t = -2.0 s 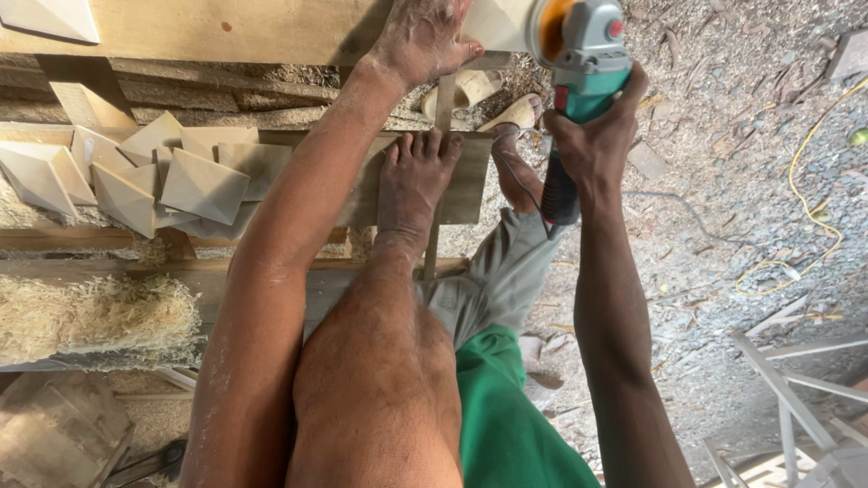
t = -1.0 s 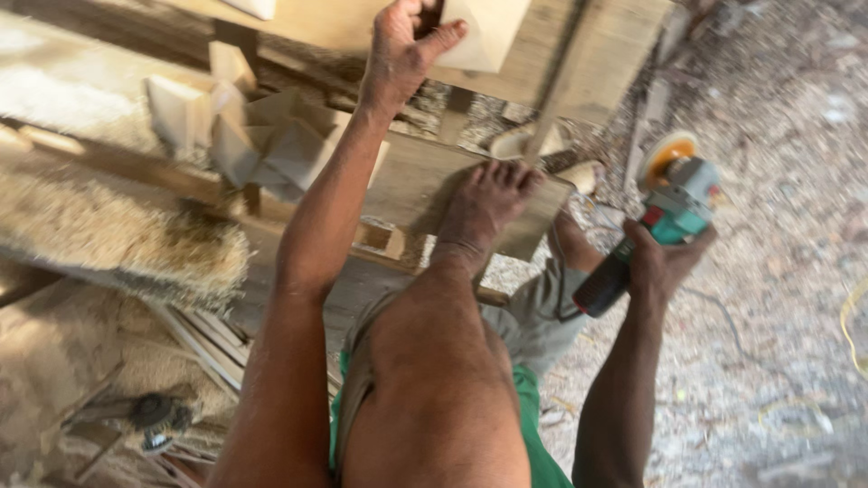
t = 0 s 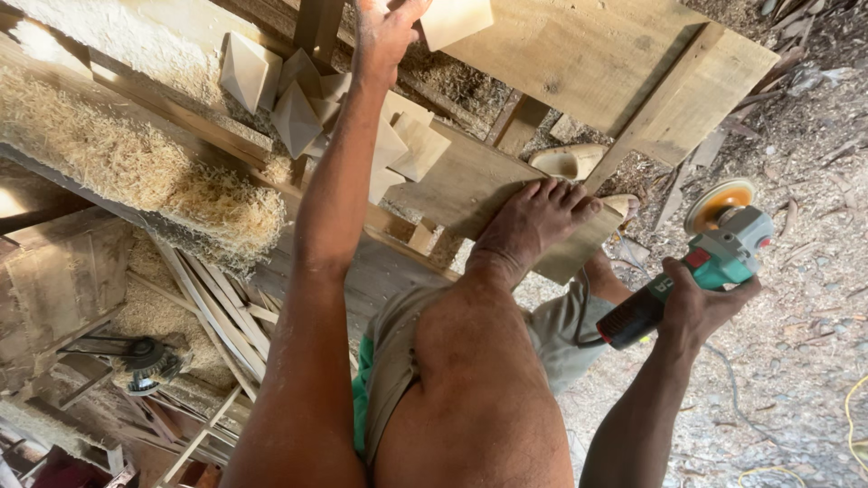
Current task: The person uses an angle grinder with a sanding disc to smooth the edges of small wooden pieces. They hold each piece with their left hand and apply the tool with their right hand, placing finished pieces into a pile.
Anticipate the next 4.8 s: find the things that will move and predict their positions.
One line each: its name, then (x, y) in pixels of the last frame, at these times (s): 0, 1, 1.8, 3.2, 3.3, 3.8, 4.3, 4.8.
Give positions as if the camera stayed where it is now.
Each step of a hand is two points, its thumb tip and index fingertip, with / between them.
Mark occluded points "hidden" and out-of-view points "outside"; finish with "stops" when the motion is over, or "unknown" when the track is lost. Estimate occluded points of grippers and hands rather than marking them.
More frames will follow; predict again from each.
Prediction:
green and grey angle grinder: (703, 267) (703, 267) (785, 303) (750, 257) (739, 253) (756, 260) (762, 266) (787, 333)
pyramid-shaped wooden piece: (456, 19) (479, 30) (734, 147) (706, 145) (699, 144) (704, 147) (717, 147) (735, 170)
left hand: (421, 1)/outside (477, 16)/outside (718, 162)/(747, 142) (706, 161)/(734, 146) (707, 157)/(730, 146) (704, 161)/(732, 147) (713, 162)/(740, 143) (727, 162)/(756, 151)
right hand: (669, 262)/(737, 262) (669, 264)/(740, 267) (734, 299)/(832, 307) (699, 269)/(808, 253) (689, 266)/(799, 246) (703, 267)/(814, 254) (709, 277)/(816, 269) (736, 325)/(838, 337)

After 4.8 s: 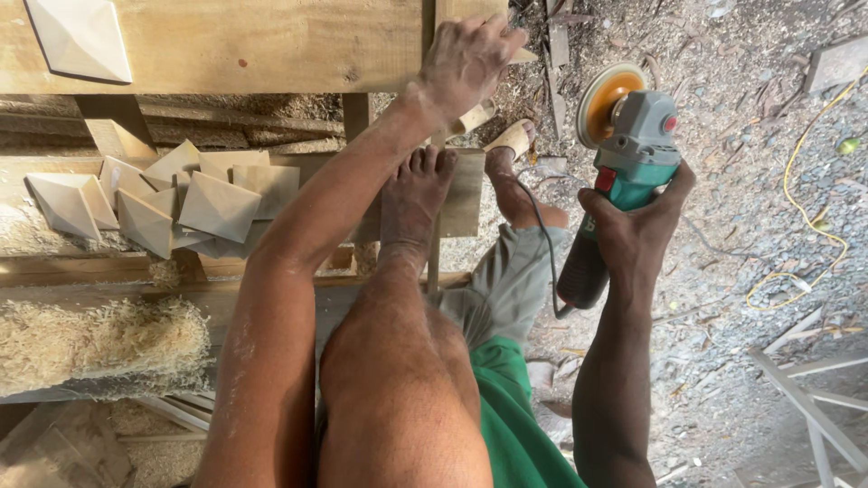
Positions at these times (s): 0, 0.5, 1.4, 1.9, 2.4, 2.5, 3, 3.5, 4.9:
green and grey angle grinder: (627, 174) (608, 150) (534, 127) (551, 127) (537, 124) (555, 122) (516, 125) (614, 136) (530, 134)
pyramid-shaped wooden piece: (518, 54) (508, 38) (467, 39) (482, 39) (470, 37) (482, 36) (529, 30) (506, 33) (468, 47)
left hand: (510, 52)/(520, 29) (490, 58)/(495, 34) (480, 44)/(490, 21) (486, 47)/(500, 21) (484, 46)/(493, 27) (488, 45)/(496, 20) (478, 36)/(481, 32) (497, 52)/(503, 22) (476, 57)/(482, 33)
right hand: (586, 191)/(666, 153) (564, 178)/(645, 130) (509, 159)/(573, 91) (522, 154)/(593, 89) (510, 155)/(576, 87) (525, 154)/(592, 89) (495, 148)/(556, 90) (572, 163)/(653, 114) (505, 169)/(572, 101)

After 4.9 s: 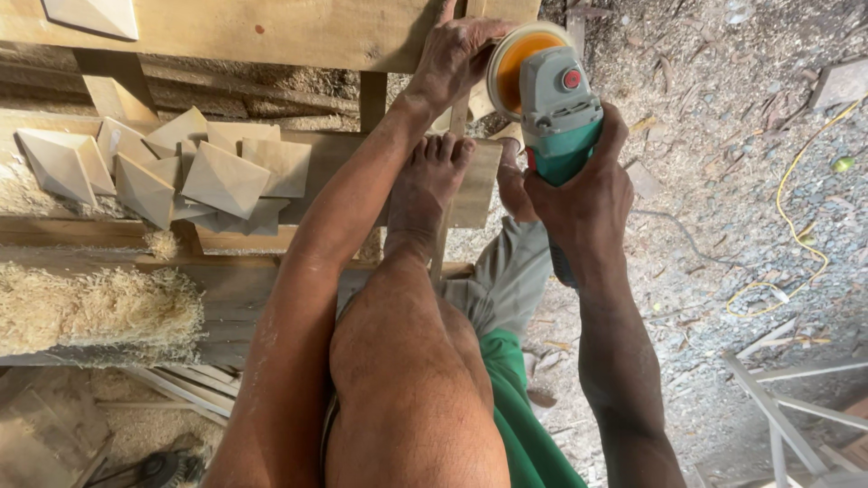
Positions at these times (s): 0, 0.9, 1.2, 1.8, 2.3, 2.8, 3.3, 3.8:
green and grey angle grinder: (559, 136) (598, 139) (552, 135) (661, 173) (656, 169) (594, 141) (561, 133) (570, 132)
pyramid-shaped wooden piece: (496, 41) (521, 41) (529, 41) (545, 39) (545, 39) (515, 43) (510, 43) (504, 43)
left hand: (504, 51)/(513, 27) (514, 61)/(525, 33) (510, 56)/(521, 35) (531, 64)/(542, 26) (542, 53)/(549, 29) (516, 56)/(528, 30) stops
right hand: (529, 169)/(606, 105) (561, 168)/(643, 111) (521, 165)/(598, 109) (616, 185)/(710, 148) (607, 189)/(700, 149) (555, 169)/(637, 111) (530, 159)/(602, 98) (539, 163)/(612, 101)

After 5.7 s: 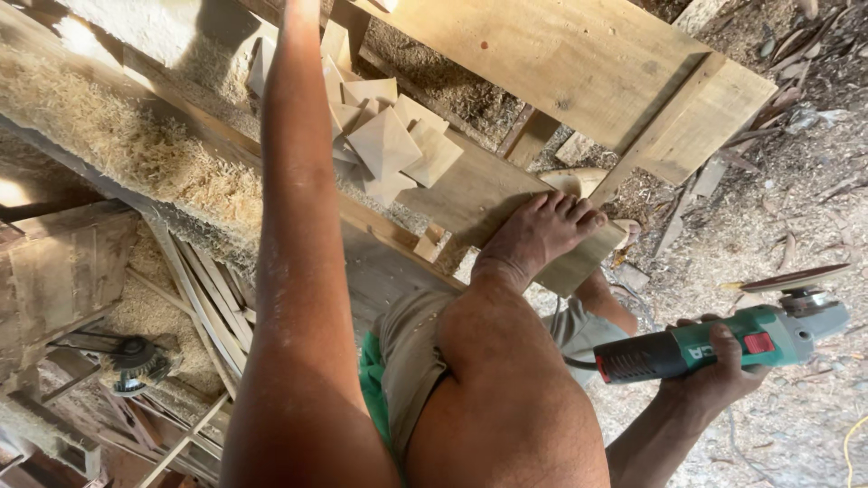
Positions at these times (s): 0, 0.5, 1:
right hand: (718, 331)/(767, 317) (706, 340)/(741, 321) (726, 342)/(742, 320)

